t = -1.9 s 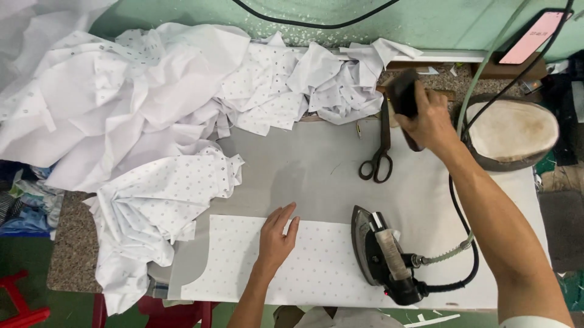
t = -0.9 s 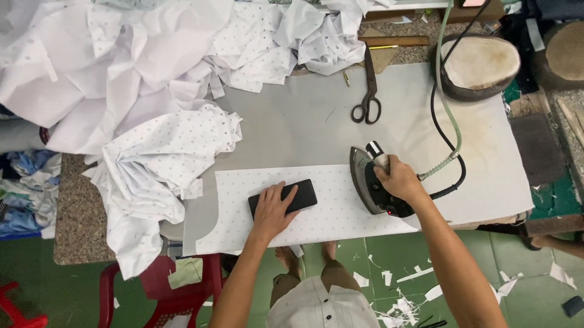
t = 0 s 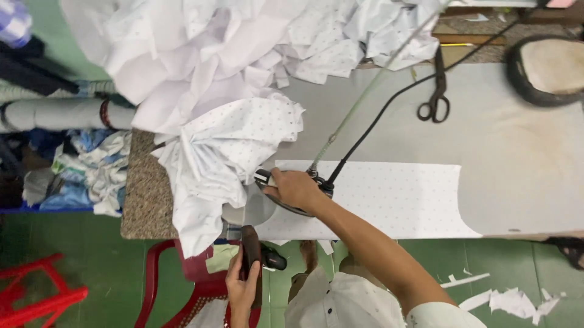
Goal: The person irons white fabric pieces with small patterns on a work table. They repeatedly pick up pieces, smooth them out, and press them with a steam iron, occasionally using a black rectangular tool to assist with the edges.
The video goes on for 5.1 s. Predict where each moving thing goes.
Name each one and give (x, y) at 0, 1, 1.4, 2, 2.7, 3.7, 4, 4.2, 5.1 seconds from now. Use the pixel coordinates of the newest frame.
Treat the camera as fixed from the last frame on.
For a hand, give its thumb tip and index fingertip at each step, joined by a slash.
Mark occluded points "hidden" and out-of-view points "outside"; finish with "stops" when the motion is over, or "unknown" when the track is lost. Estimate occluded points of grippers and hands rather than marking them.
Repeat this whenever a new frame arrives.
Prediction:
black rectangular block: (252, 264) (318, 176) (324, 178) (326, 105) stops
steam iron: (294, 191) (445, 187) (492, 189) (552, 159) (564, 155) (558, 155) (556, 156) (538, 174) (272, 203)
white dotted shirt panel: (370, 200) (370, 200) (370, 200) (370, 200) (367, 197) (367, 180) stops
left hand: (256, 262)/(242, 246) (336, 184)/(328, 162) (342, 188)/(342, 166) (335, 134)/(331, 119) (325, 184)/(311, 166) (419, 196)/(407, 169) (492, 237)/(485, 211) (459, 223)/(448, 197) (255, 221)/(235, 209)
right hand: (266, 190)/(277, 177) (441, 167)/(453, 175) (489, 165)/(502, 173) (568, 147)/(582, 145) (423, 192)/(435, 170) (577, 173)/outside (563, 129)/(564, 135) (534, 161)/(534, 148) (252, 202)/(262, 191)

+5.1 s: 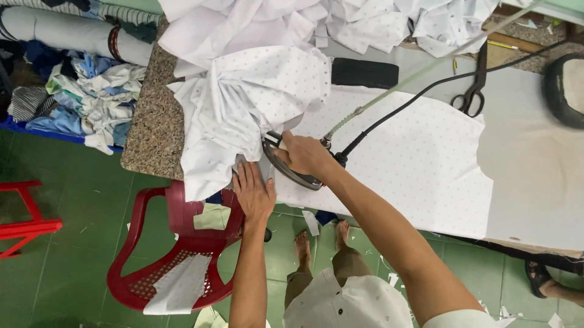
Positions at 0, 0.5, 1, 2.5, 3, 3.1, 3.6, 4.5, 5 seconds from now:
steam iron: (297, 160) (359, 173) (442, 175) (573, 167) (577, 162) stops
white dotted shirt panel: (388, 159) (388, 159) (388, 159) (388, 159) (388, 159) (388, 159) (396, 160) (418, 115) (414, 121)
left hand: (270, 177)/(252, 161) (306, 172)/(291, 150) (340, 159)/(324, 138) (380, 123)/(375, 111) (330, 139)/(324, 128) (307, 146)/(297, 136) (298, 136)/(292, 139) (337, 176)/(326, 149) (389, 189)/(379, 162)
right hand: (278, 154)/(288, 146) (342, 154)/(356, 159) (438, 151)/(448, 161) outside (525, 178)/(543, 167) (488, 180)/(508, 171) (487, 168)/(489, 168) (476, 206)/(496, 187) (556, 182)/outside

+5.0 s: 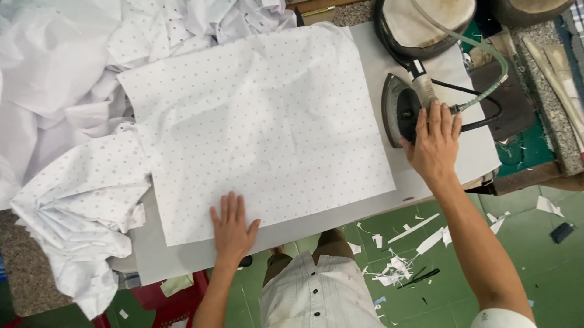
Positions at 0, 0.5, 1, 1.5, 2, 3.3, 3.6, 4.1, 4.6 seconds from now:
steam iron: (412, 109) (414, 108) (286, 209) (152, 247) (249, 213) (429, 134) stops
white dotted shirt panel: (260, 135) (260, 135) (260, 135) (260, 135) (260, 135) (260, 135) (267, 134) (275, 157) (271, 157)
left hand: (260, 219)/(242, 196) (373, 224)/(368, 193) (200, 240)/(181, 224) (131, 293)/(112, 276) (207, 213)/(181, 199) (210, 215)/(185, 204) (211, 232)/(185, 221) (226, 250)/(203, 235) (320, 216)/(303, 193)
right hand: (404, 139)/(421, 112) (407, 97)/(422, 87) (277, 216)/(283, 199) (128, 261)/(135, 241) (221, 209)/(243, 204) (407, 157)/(427, 132) (345, 207)/(351, 179) (410, 171)/(436, 148) (429, 114)/(438, 114)

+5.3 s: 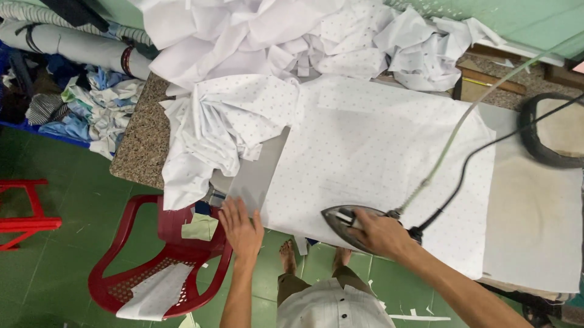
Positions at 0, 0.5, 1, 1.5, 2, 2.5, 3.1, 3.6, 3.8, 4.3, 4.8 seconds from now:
steam iron: (367, 230) (295, 159) (307, 163) (408, 204) (489, 228) (540, 230) (553, 225) (540, 226) (548, 225) (416, 231) (307, 174)
left hand: (259, 209)/(243, 196) (272, 190)/(248, 173) (271, 188)/(248, 173) (317, 183)/(302, 161) (320, 183)/(305, 159) (324, 184)/(306, 161) (305, 214)/(296, 191) (355, 219)/(345, 192) (405, 242)/(393, 213) (291, 203)/(279, 185) (272, 202)/(253, 184)
right hand: (350, 232)/(353, 212) (274, 162)/(288, 151) (289, 152)/(306, 152) (400, 182)/(410, 192) (494, 202)/(503, 218) (558, 202)/(571, 216) (412, 249)/(424, 228) (549, 213)/(567, 214) (554, 205)/(556, 210) (399, 231)/(404, 213) (285, 167)/(299, 164)

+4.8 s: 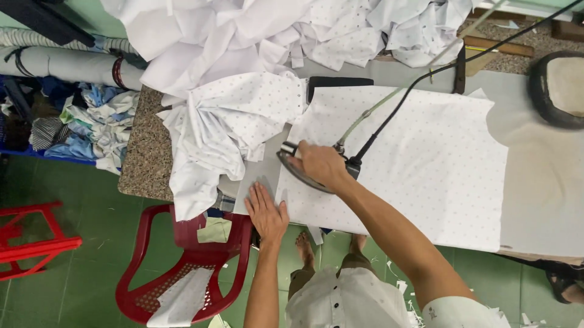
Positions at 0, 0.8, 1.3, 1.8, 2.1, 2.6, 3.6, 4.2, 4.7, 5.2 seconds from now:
steam iron: (316, 168) (458, 201) (531, 188) (546, 181) (546, 181) (546, 181) (546, 181) (546, 181) (546, 181) hidden
white dotted shirt panel: (394, 166) (394, 166) (391, 168) (383, 171) (350, 196) (279, 251) (183, 307) (182, 298) stops
white fabric piece with blue writing: (192, 184) (192, 184) (192, 184) (192, 184) (192, 184) (192, 184) (192, 184) (192, 184) (192, 184) (184, 161)
crumpled white dotted fabric: (242, 111) (242, 111) (242, 111) (242, 111) (242, 111) (242, 111) (242, 111) (245, 113) (257, 132) (259, 129)
left hand: (284, 200)/(262, 184) (270, 212)/(245, 212) (335, 219)/(347, 213) (347, 249)/(351, 249) (268, 291)/(268, 285) outside (161, 306)/(147, 307) (227, 136)/(216, 128) (270, 179)/(263, 163) (197, 229)/(191, 220)
right hand: (293, 164)/(307, 159) (480, 175)/(490, 191) (573, 160)/outside (532, 189)/(553, 172) (434, 176)/(435, 169) (328, 207)/(329, 204) (202, 268)/(196, 261) (354, 192)/(350, 184) (265, 240)/(250, 225) (202, 201)/(187, 184)

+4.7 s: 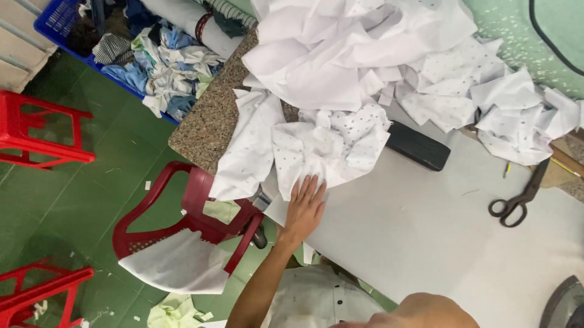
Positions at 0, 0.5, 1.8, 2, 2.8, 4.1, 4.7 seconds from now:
steam iron: (566, 308) hidden outside (577, 321) outside stops
white fabric piece with blue writing: (248, 148) (247, 144) (434, 243) (444, 245) (462, 246) (454, 251) (491, 269)
left hand: (322, 200)/(323, 182) (234, 215)/(233, 205) (305, 197)/(300, 169) (397, 242)/(392, 219) (429, 247)/(418, 245) (386, 242)/(358, 223) (386, 220)/(372, 209)
right hand: (349, 292)/(337, 267) (248, 190)/(244, 169) outside outside (541, 292)/(563, 287) (478, 276)/(479, 271) (531, 321)/outside

